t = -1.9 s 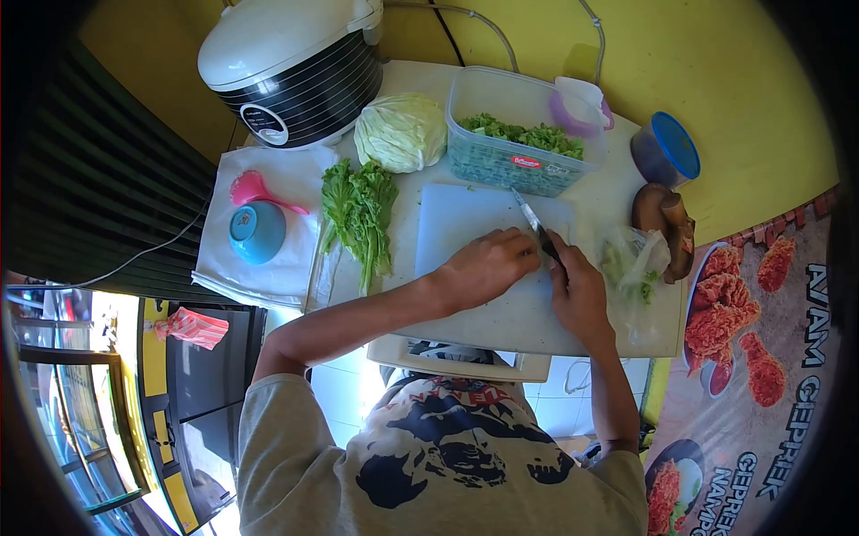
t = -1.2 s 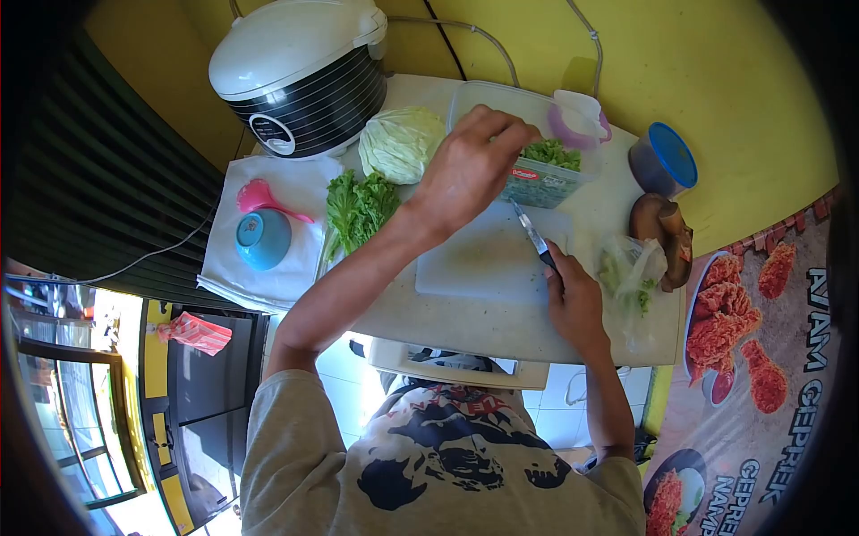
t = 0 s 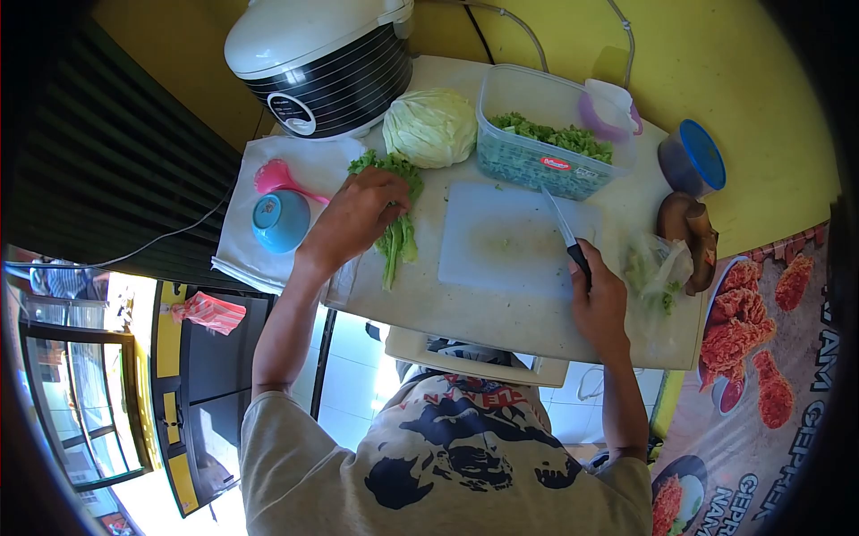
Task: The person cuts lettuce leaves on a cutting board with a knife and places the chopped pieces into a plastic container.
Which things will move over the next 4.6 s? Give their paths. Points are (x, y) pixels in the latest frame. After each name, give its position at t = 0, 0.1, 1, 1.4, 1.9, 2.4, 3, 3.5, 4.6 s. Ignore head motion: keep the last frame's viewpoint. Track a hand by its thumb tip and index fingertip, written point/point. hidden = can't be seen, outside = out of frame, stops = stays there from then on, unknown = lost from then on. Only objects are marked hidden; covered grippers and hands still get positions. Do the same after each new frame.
black-handled kitchen knife: (569, 239) (575, 238) (550, 221) (584, 205) (587, 208) (589, 209) (562, 211) (552, 222) (528, 229)
green lettuce leaf: (404, 214) (405, 205) (508, 255) (512, 252) (511, 256) (501, 247) (519, 257) (504, 251) (486, 247)
left hand: (398, 212)/(403, 202) (402, 198)/(407, 190) (510, 219)/(524, 231) (512, 259)/(519, 248) (502, 236)/(490, 238) (512, 239)/(501, 231) (509, 276)/(517, 243) (497, 234)/(498, 233) (483, 222)/(469, 210)
right hand: (576, 267)/(579, 240) (577, 268)/(582, 242) (525, 252)/(527, 245) (550, 245)/(551, 244) (553, 248)/(552, 248) (554, 239)/(561, 232) (529, 254)/(531, 253) (519, 267)/(529, 270) (529, 260)/(527, 257)

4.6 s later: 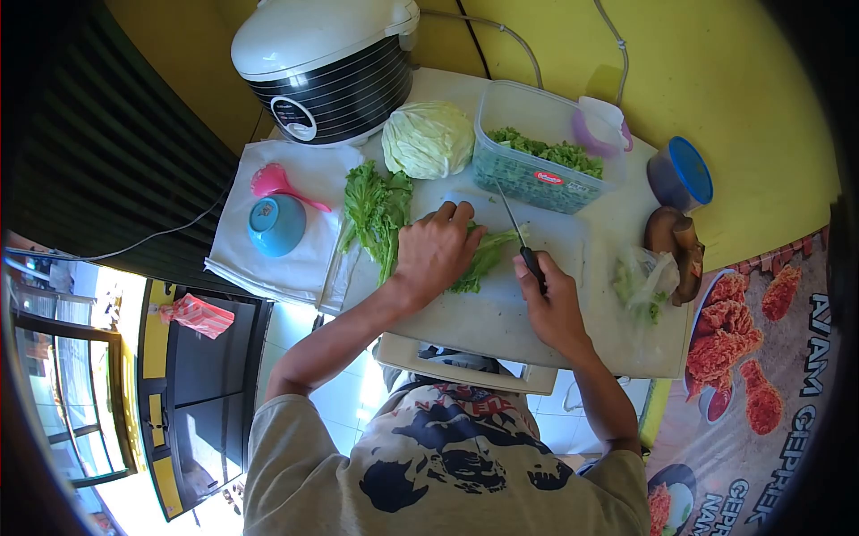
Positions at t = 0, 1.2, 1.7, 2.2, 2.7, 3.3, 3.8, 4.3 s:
black-handled kitchen knife: (521, 240) (529, 261) (518, 265) (515, 266) (514, 266) (521, 279) (514, 258) (518, 234)
green lettuce leaf: (481, 256) (474, 238) (473, 238) (472, 236) (471, 236) (474, 238) (473, 239) (477, 259)
left hand: (477, 233)/(463, 221) (486, 295)/(498, 251) (490, 300)/(498, 251) (490, 301)/(499, 251) (490, 302)/(500, 251) (490, 299)/(493, 244) (486, 305)/(490, 253) (461, 247)/(476, 213)
right hand: (521, 270)/(519, 267) (545, 306)/(541, 264) (534, 320)/(529, 275) (530, 321)/(527, 274) (528, 320)/(522, 273) (539, 336)/(532, 293) (533, 308)/(527, 265) (538, 264)/(531, 225)

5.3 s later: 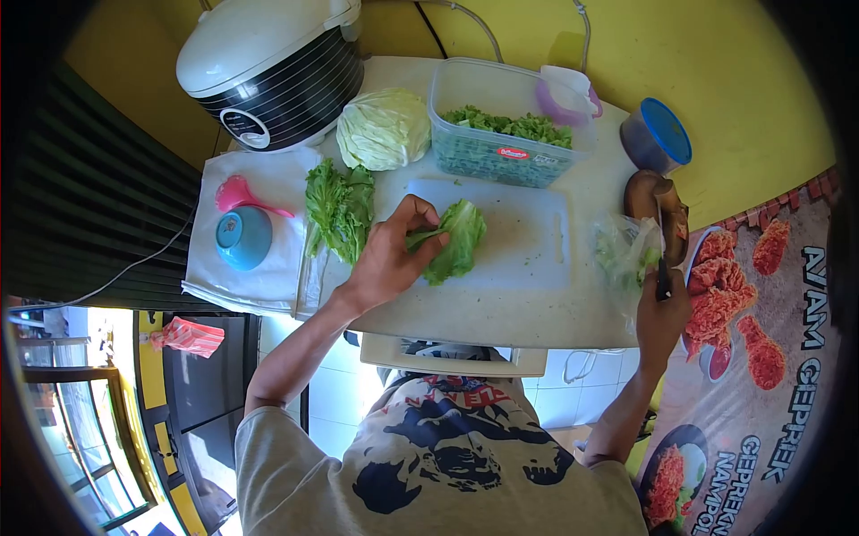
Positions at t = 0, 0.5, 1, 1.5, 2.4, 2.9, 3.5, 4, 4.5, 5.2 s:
black-handled kitchen knife: (662, 252) (514, 194) (505, 200) (478, 194) (471, 237) (471, 236) (469, 231) (506, 294) (509, 216) (501, 210)
cut strip of lettuce leaf: hidden hidden hidden hidden hidden hidden hidden hidden (488, 237) (515, 225)
left hand: (443, 243)/(435, 220) (472, 254)/(473, 217) (458, 227)/(449, 203) (442, 219)/(438, 190) (447, 260)/(450, 229) (448, 261)/(451, 228) (450, 261)/(450, 227) (450, 260)/(450, 229) (444, 230)/(436, 200) (440, 214)/(443, 194)
right hand: (653, 266)/(655, 277) (482, 244)/(487, 235) (483, 227)/(496, 218) (477, 223)/(491, 213) (493, 296)/(486, 244) (492, 304)/(483, 246) (498, 295)/(484, 244) (536, 363)/(523, 307) (512, 247)/(520, 229) (502, 238)/(507, 215)

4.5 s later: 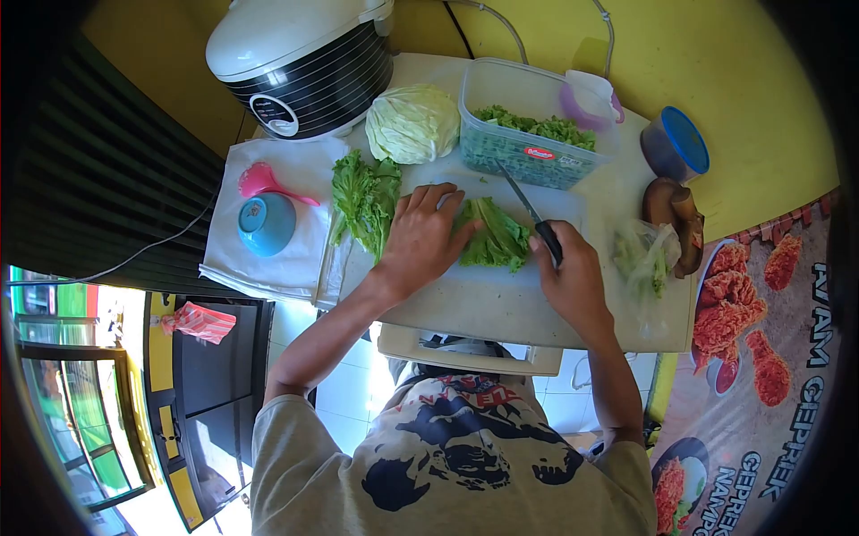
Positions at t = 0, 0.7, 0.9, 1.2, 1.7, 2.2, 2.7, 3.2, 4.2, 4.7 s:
black-handled kitchen knife: (533, 214) (526, 208) (522, 203) (539, 176) (543, 182) (536, 187) (532, 193) (510, 211) (499, 234) (494, 229)
green lettuce leaf: (490, 234) (471, 239) (482, 248) (484, 252) (470, 227) (472, 254) (471, 265) (470, 226) (463, 220) (461, 221)
cut strip of lettuce leaf: (511, 234) (540, 222) (547, 226) stops
left hand: (469, 225)/(462, 195) (465, 210)/(469, 190) (485, 218)/(498, 190) (503, 231)/(503, 211) (482, 244)/(478, 222) (450, 263)/(485, 232) (482, 246)/(481, 242) (467, 211)/(461, 197) (461, 240)/(472, 216) (460, 240)/(472, 216)
right hand: (535, 245)/(543, 228) (525, 236)/(531, 213) (500, 227)/(507, 208) (504, 230)/(508, 221) (512, 229)/(510, 221) (504, 235)/(507, 229) (504, 236)/(507, 214) (517, 246)/(517, 205) (519, 292)/(513, 243) (515, 287)/(505, 239)

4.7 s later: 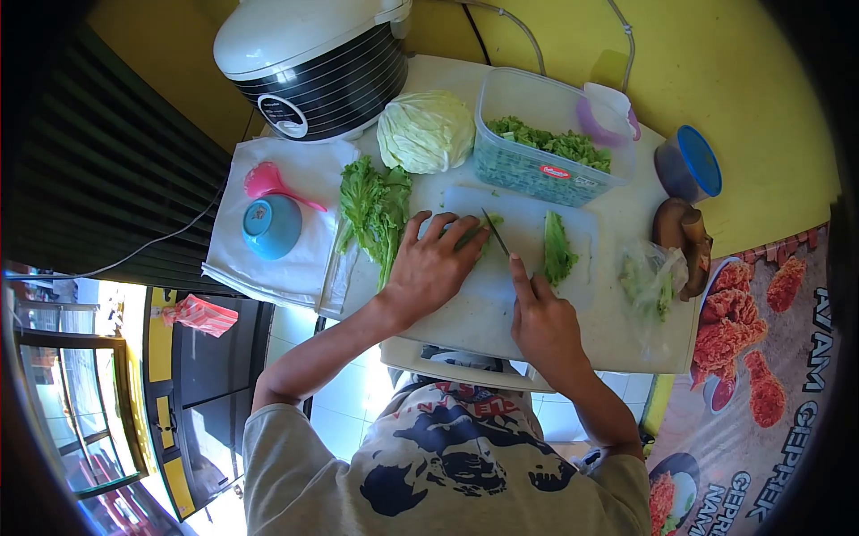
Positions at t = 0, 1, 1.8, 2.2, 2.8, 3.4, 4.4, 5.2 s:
black-handled kitchen knife: (503, 245) (510, 248) (512, 250) (502, 258) (512, 251) (497, 257) (527, 261) (487, 266)
left hand: (469, 254)/(482, 232) (469, 266)/(481, 238) (467, 269)/(475, 227) (468, 277)/(477, 240) (469, 276)/(476, 240) (469, 274)/(475, 240) (470, 268)/(475, 240) (461, 274)/(463, 250)
right hand: (521, 305)/(515, 257) (526, 306)/(521, 261) (528, 305)/(526, 262) (521, 311)/(517, 269) (529, 302)/(523, 265) (517, 310)/(510, 268) (545, 311)/(541, 275) (508, 315)/(502, 278)

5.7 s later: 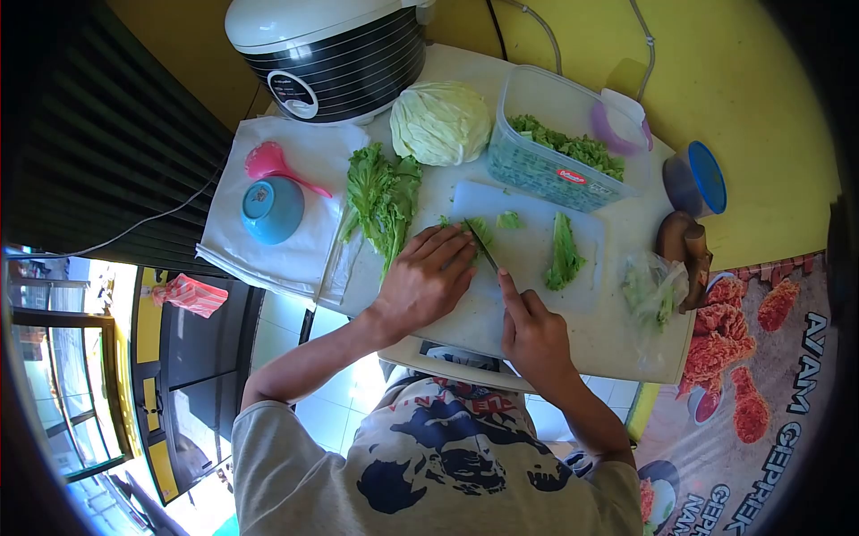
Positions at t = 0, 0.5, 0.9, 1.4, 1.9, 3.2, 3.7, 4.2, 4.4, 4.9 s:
black-handled kitchen knife: (489, 256) (505, 286) (503, 262) (527, 242) (495, 225) (494, 256) (500, 257) (487, 242) (486, 241) (481, 232)
green lettuce leaf: (472, 234) (474, 239) (473, 243) (489, 256) (474, 250) (476, 235) (476, 236) (470, 230) stops
left hand: (467, 271)/(471, 248) (465, 272)/(472, 249) (453, 236)/(455, 212) (484, 269)/(488, 251) (469, 238)/(474, 205) (461, 245)/(461, 216) (462, 251)/(464, 221) (461, 258)/(463, 232) stops
right hand: (508, 314)/(501, 270) (523, 341)/(516, 302) (521, 311)/(518, 273) (508, 286)/(525, 248) (484, 266)/(497, 244) (512, 320)/(510, 270) (515, 320)/(515, 269) (504, 305)/(504, 253) (502, 303)/(501, 251) (500, 294)/(495, 240)

